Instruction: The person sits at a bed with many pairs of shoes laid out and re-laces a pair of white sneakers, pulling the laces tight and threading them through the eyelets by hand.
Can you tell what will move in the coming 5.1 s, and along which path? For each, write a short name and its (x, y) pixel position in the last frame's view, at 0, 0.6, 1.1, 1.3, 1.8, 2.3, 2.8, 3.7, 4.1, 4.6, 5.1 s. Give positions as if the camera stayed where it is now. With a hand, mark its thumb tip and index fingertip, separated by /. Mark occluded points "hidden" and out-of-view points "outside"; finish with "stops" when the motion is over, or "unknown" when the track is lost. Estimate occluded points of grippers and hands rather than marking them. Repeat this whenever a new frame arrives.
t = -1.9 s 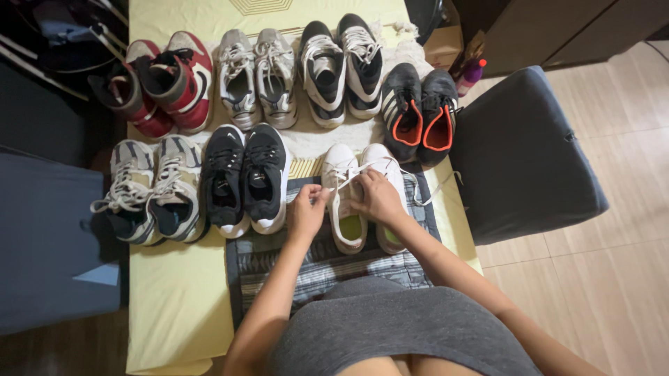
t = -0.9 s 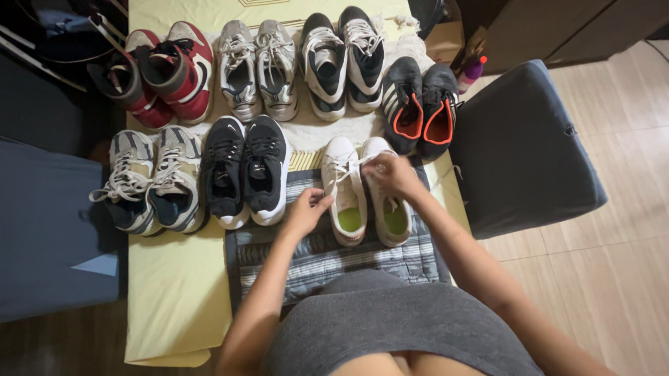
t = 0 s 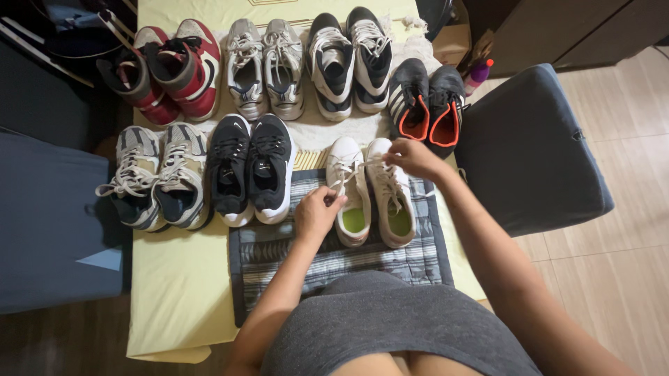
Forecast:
white shoelace: (349, 172) (352, 171) (372, 183) (367, 181) (366, 171) (362, 160) (361, 171) (348, 169) (343, 167) stops
left hand: (345, 198)/(333, 196) (355, 185)/(346, 168) (369, 176)/(371, 162) (383, 179)/(389, 167) (343, 168)/(348, 170) (308, 163)/(312, 165) (325, 180)/(327, 183) (334, 171)/(332, 170) stops
right hand: (383, 158)/(387, 160) (412, 157)/(408, 159) (398, 178)/(393, 178) (390, 180)/(389, 177) (396, 178)/(392, 178) (451, 158)/(449, 167) (462, 155)/(452, 159) (394, 137)/(391, 136) (350, 169)/(353, 165) stops

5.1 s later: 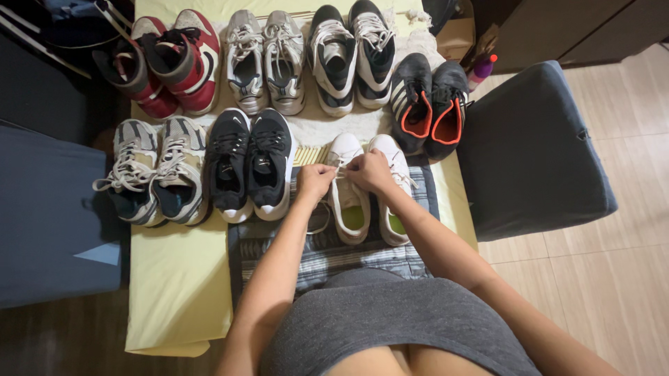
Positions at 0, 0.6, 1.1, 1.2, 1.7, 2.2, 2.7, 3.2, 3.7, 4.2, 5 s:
white shoelace: (342, 170) (343, 168) (338, 169) (335, 170) (309, 171) (307, 172) (340, 172) (344, 170) (340, 172) (330, 176) (337, 171)
left hand: (335, 171)/(333, 170) (338, 173)/(338, 170) (324, 169)/(322, 171) (316, 165)/(314, 168) (223, 172)/(223, 172) (216, 171)/(218, 170) (335, 176)/(336, 167) (337, 178)/(339, 173) (329, 174)/(327, 175) (302, 180)/(297, 181) (327, 178)/(325, 169)

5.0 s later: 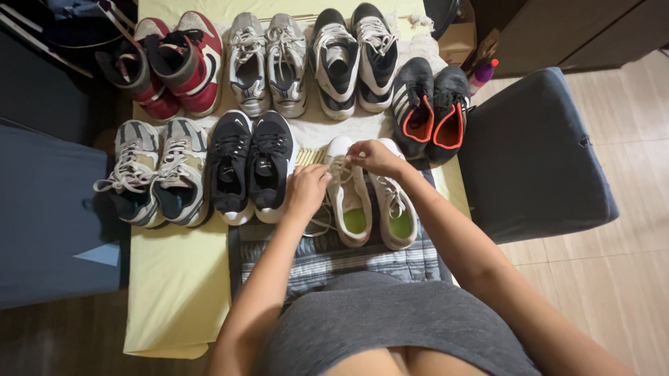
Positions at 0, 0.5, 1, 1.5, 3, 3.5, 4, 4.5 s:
white shoelace: (340, 170) (344, 169) (330, 175) (323, 177) (326, 160) (328, 157) (330, 158) (333, 171)
left hand: (330, 176)/(328, 167) (337, 172)/(333, 172) (311, 180)/(309, 180) (298, 177)/(296, 177) (311, 168)/(313, 158) (287, 177)/(286, 185) (253, 174)/(280, 170) (316, 152)/(320, 137)
right hand: (348, 160)/(349, 158) (357, 195)/(370, 185) (359, 189)/(370, 182) (359, 190)/(368, 182) (336, 145)/(330, 135) (363, 137)/(358, 129) (356, 150)/(356, 144) (353, 177)/(360, 171)

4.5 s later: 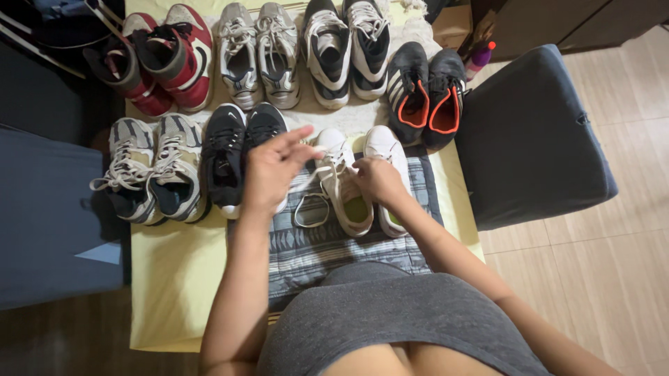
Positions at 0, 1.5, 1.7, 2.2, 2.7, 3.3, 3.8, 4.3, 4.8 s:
white shoelace: (328, 168) (349, 160) (349, 161) (348, 164) (343, 167) (352, 163) (386, 153) (336, 168) (333, 170)
left hand: (310, 148)/(314, 134) (349, 163)/(345, 167) (349, 163)/(345, 167) (348, 166)/(345, 169) (347, 170)/(342, 169) (344, 195)/(325, 183) stops
right hand: (349, 174)/(355, 167) (365, 167)/(362, 165) (365, 168)/(362, 165) (360, 167)/(357, 164) (353, 168)/(357, 166) (395, 136)/(395, 140) (485, 122)/(483, 123) (352, 166)/(342, 155) (341, 171)/(335, 166)

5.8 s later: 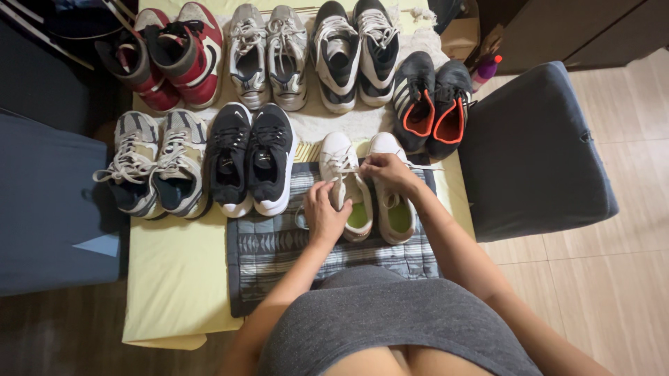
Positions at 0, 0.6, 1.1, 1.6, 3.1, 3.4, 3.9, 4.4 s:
left hand: (349, 203)/(330, 184) (346, 186)/(332, 163) (347, 181)/(341, 176) (346, 175)/(344, 171) (327, 173)/(327, 167) (333, 172)/(334, 169) (342, 188)/(330, 186) (338, 194)/(329, 184)
right hand: (362, 168)/(362, 171) (356, 170)/(357, 166) (379, 164)/(383, 161) (370, 166)/(370, 161) (366, 174)/(365, 172) (379, 168)/(364, 160) (364, 170)/(371, 161) (357, 188)/(365, 178)

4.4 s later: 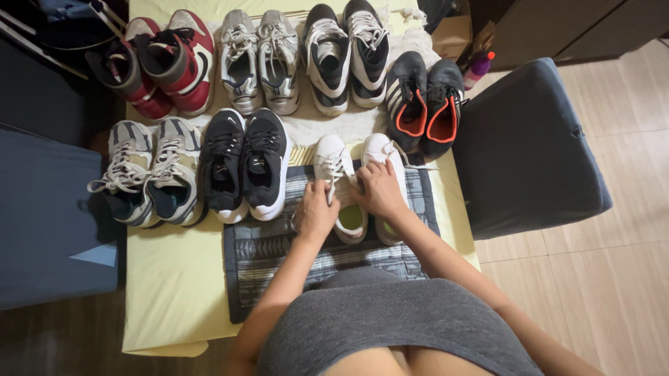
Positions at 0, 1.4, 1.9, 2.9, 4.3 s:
left hand: (335, 197)/(326, 188) (334, 190)/(321, 186) (331, 185)/(321, 184) (263, 143)/(265, 136) (332, 170)/(335, 159)
right hand: (354, 191)/(362, 181) (357, 181)/(364, 172) (353, 187)/(359, 173) (392, 167)/(394, 165) (359, 181)/(362, 180)

